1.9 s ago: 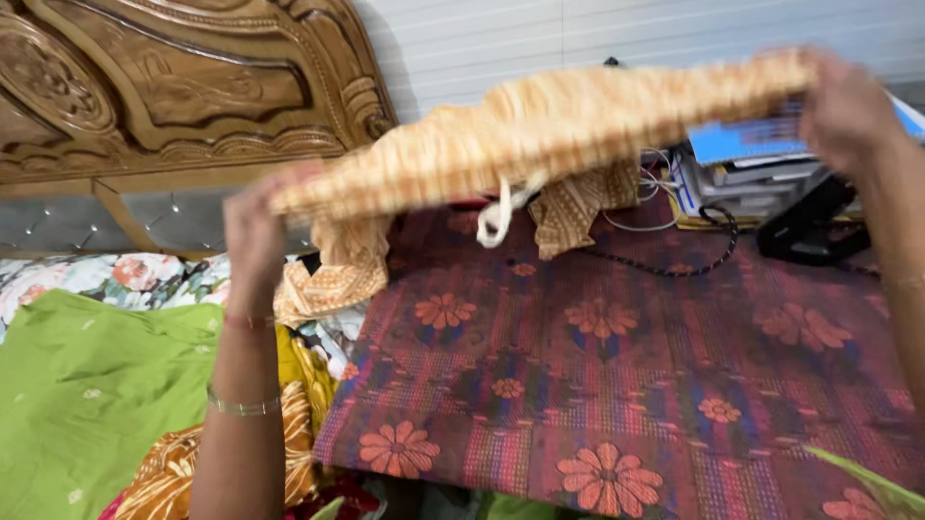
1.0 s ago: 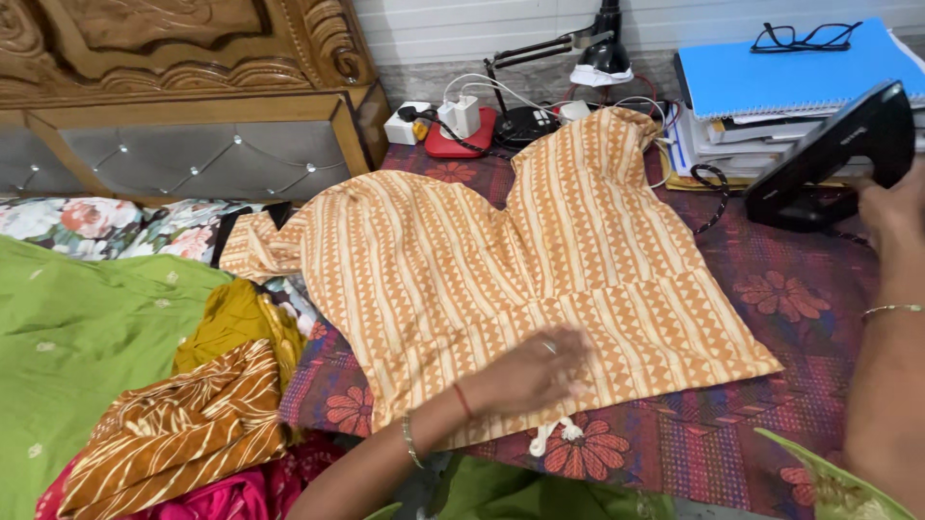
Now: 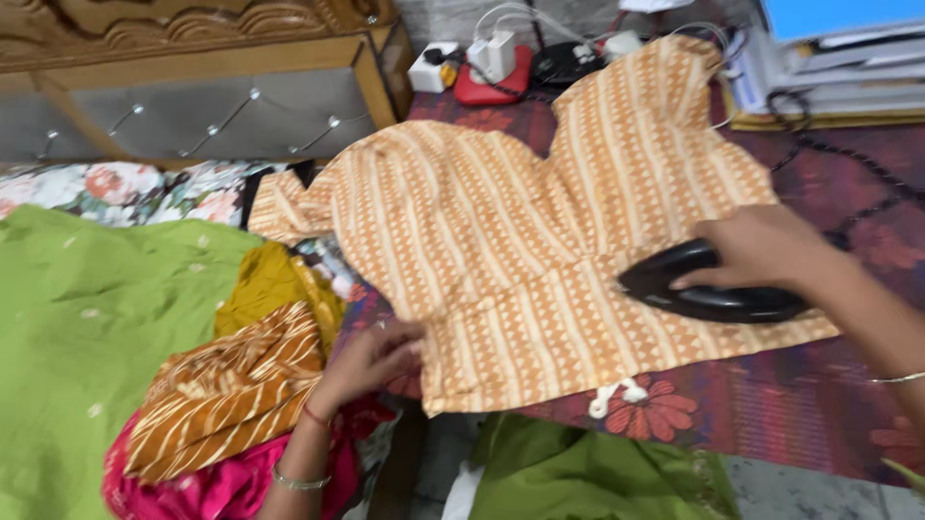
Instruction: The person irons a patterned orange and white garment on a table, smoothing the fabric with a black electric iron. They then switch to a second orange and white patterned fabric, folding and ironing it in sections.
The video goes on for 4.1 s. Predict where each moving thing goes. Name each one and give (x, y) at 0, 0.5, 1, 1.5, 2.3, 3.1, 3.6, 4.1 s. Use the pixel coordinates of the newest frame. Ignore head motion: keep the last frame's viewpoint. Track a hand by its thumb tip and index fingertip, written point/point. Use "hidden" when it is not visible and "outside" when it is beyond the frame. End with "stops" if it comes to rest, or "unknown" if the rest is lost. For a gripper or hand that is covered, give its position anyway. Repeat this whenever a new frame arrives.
black electric iron: (715, 285) (496, 336) (504, 274) (455, 184) (468, 229) (548, 267) (703, 233) (653, 176)
left hand: (418, 350)/(425, 332) (375, 300)/(394, 299) (501, 363)/(503, 342) (488, 358)/(503, 315) (483, 350)/(498, 330) (483, 242)/(463, 221) (662, 356)/(679, 306) (688, 359)/(705, 294)
right hand: (682, 289)/(703, 248) (465, 349)/(460, 311) (469, 282)/(487, 242) (423, 186)/(447, 154) (434, 215)/(459, 197) (511, 227)/(540, 218) (664, 238)/(699, 197) (607, 188)/(640, 151)

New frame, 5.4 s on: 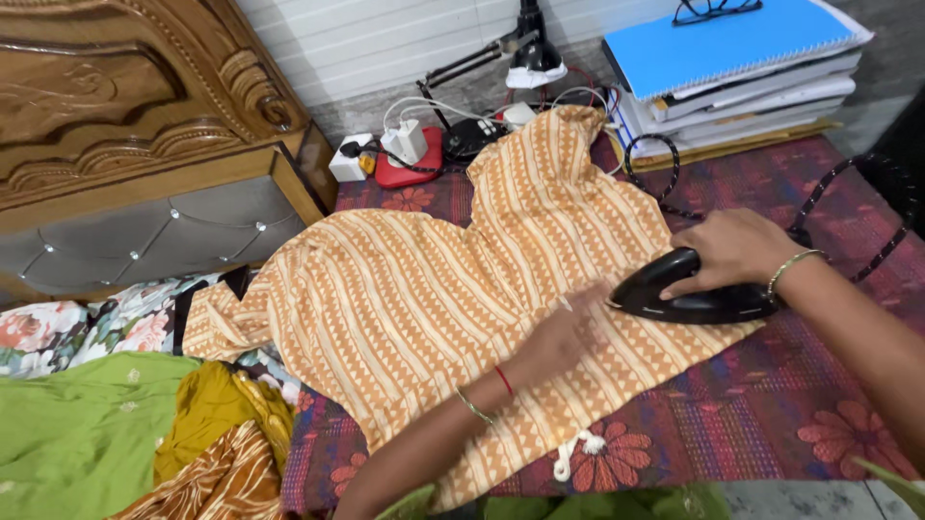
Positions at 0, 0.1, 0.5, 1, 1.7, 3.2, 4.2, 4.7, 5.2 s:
peach and white striped pants: (484, 296) (484, 296) (484, 296) (484, 296) (492, 321) outside hidden hidden hidden
black electric iron: (694, 292) (669, 312) (592, 338) (857, 222) (822, 186) hidden hidden hidden hidden
left hand: (599, 336)/(607, 289) (566, 282)/(568, 246) (514, 300)/(497, 260) (559, 454)/(550, 387) (536, 432)/(528, 374) unknown
right hand: (666, 301)/(688, 263) (639, 324)/(662, 284) (540, 334)/(572, 305) (823, 193)/(882, 184) (813, 220)/(868, 201) (205, 499)/(241, 481) unknown

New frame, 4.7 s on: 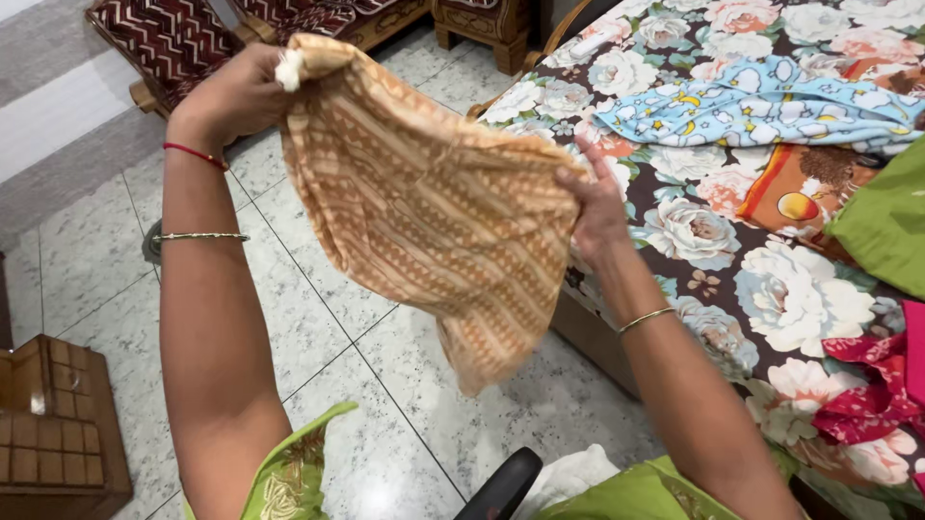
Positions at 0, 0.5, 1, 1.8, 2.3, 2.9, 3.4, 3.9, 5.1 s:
peach and white striped pants: (441, 217) (432, 222) (445, 228) (598, 209) (590, 211) (576, 168) (576, 168) (576, 168) hidden
left hand: (321, 89)/(328, 77) (277, 103)/(291, 89) (310, 100)/(320, 83) (591, 97)/(590, 49) (454, 210)/(456, 204) (569, 244)/(564, 226) (773, 285)/(770, 256) outside unknown
right hand: (551, 183)/(557, 150) (515, 220)/(515, 168) (531, 236)/(539, 220) (690, 237)/(698, 239) (640, 269)/(651, 277) (662, 255)/(668, 254) (893, 328)/(912, 329) outside unknown

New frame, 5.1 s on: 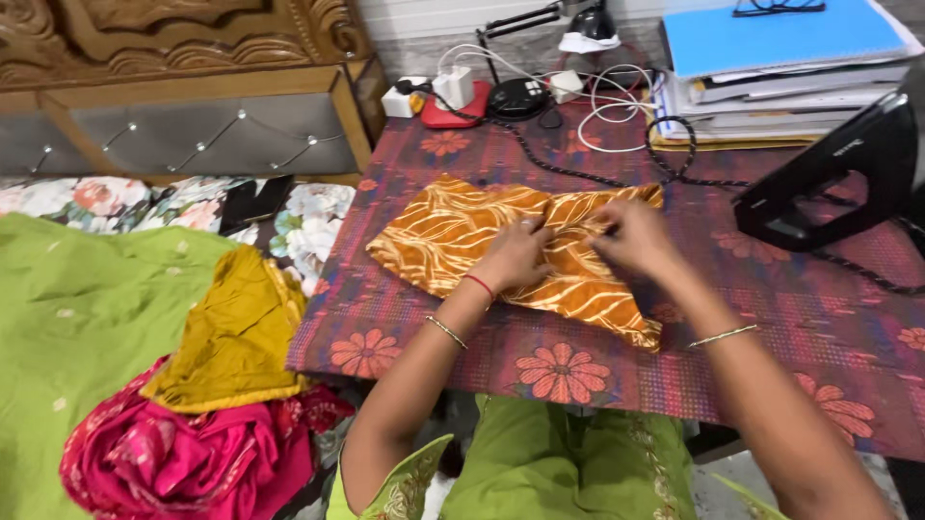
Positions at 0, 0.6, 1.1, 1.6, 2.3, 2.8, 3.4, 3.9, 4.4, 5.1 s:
dark orange leaf-print top: (528, 260) (522, 238) (529, 267) (494, 260) (410, 275) (399, 282) (388, 281) (403, 274) (387, 272) (390, 271)
left hand: (554, 269)/(551, 231) (362, 173)/(360, 139) (492, 233)/(476, 188) (485, 217)/(469, 214) (335, 207)/(321, 210) (501, 241)/(488, 219) (477, 219)/(462, 193) (546, 241)/(536, 226) (488, 234)/(492, 210) (488, 220)/(486, 216)
right hand: (590, 241)/(601, 211) (655, 203)/(656, 193) (633, 271)/(650, 221) (602, 223)/(613, 226) (739, 253)/(735, 245) (654, 281)/(680, 259) (816, 311)/(796, 306) (779, 297)/(808, 286) (756, 276)/(763, 276) (775, 285)/(736, 296)

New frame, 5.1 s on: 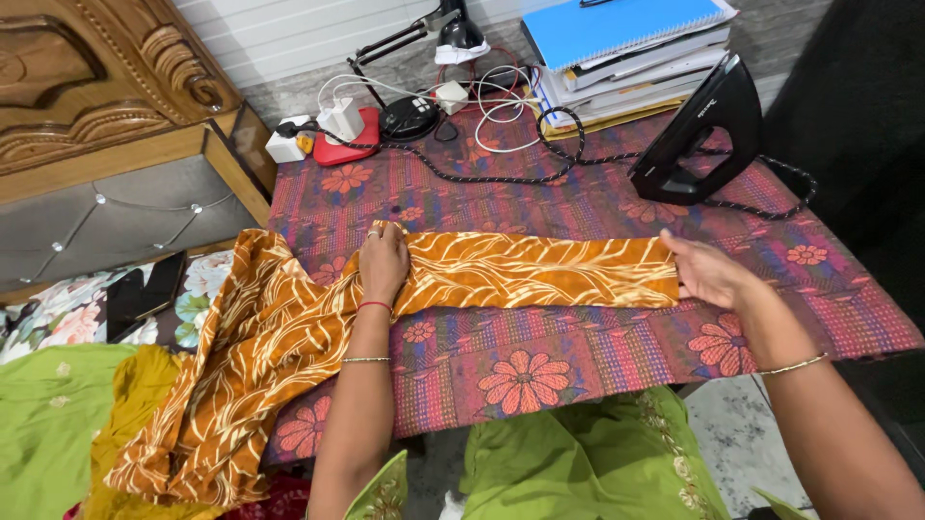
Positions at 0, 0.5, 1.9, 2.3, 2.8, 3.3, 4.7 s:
black electric iron: (701, 137) (701, 137) (701, 137) (701, 137) (701, 137) (701, 137) (580, 271)
dark orange leaf-print top: (311, 318) (307, 329) (318, 318) (341, 307) (345, 310) (335, 313) (335, 313)
left hand: (401, 238)/(397, 234) (412, 232)/(412, 219) (467, 237)/(453, 204) (622, 299)/(630, 267) (669, 346)/(679, 303) (570, 283)/(545, 242) (815, 352)/(790, 291)
right hand: (667, 232)/(640, 250) (711, 224)/(660, 253) (735, 219)/(684, 252) (743, 229)/(691, 249) (748, 238)/(688, 265) (778, 233)/(700, 255) (540, 246)/(573, 233)

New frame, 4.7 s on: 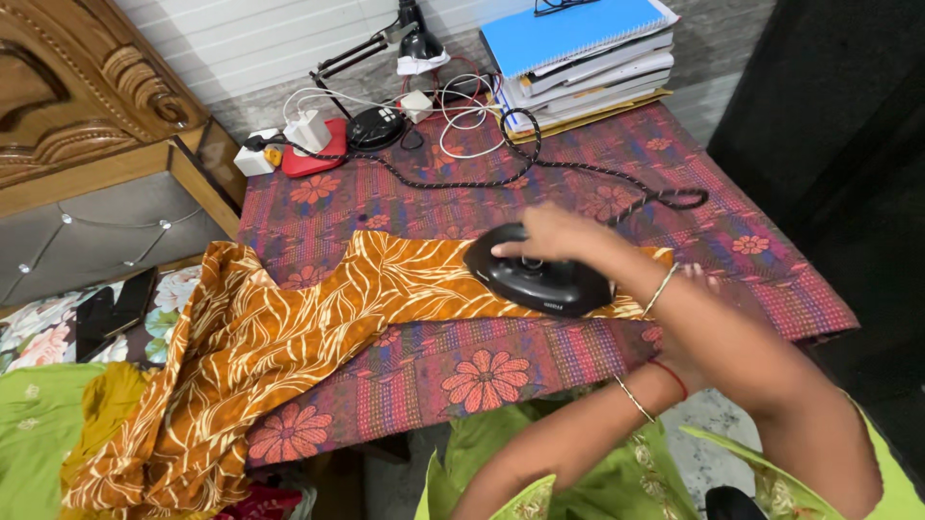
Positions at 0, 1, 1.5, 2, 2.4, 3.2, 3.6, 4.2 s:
black electric iron: (538, 272) (540, 265) (415, 264) (456, 291) (593, 300) (419, 301) (408, 309) (396, 308)
dark orange leaf-print top: (303, 325) (257, 343) (257, 338) (258, 342) (266, 343) (261, 343) (261, 346) (248, 341)
left hand: (763, 338)/(738, 282) (361, 253)/(355, 256) (343, 242)/(339, 253) (343, 242)/(338, 251) (345, 242)/(340, 249) (343, 239)/(339, 246) (344, 241)/(340, 249) (334, 239)/(328, 243)
right hand: (500, 250)/(533, 236) (500, 253)/(524, 228) (375, 247)/(410, 233) (416, 294)/(444, 273) (556, 304)/(577, 283) (379, 270)/(416, 255) (372, 250)/(402, 248) (357, 253)/(385, 251)

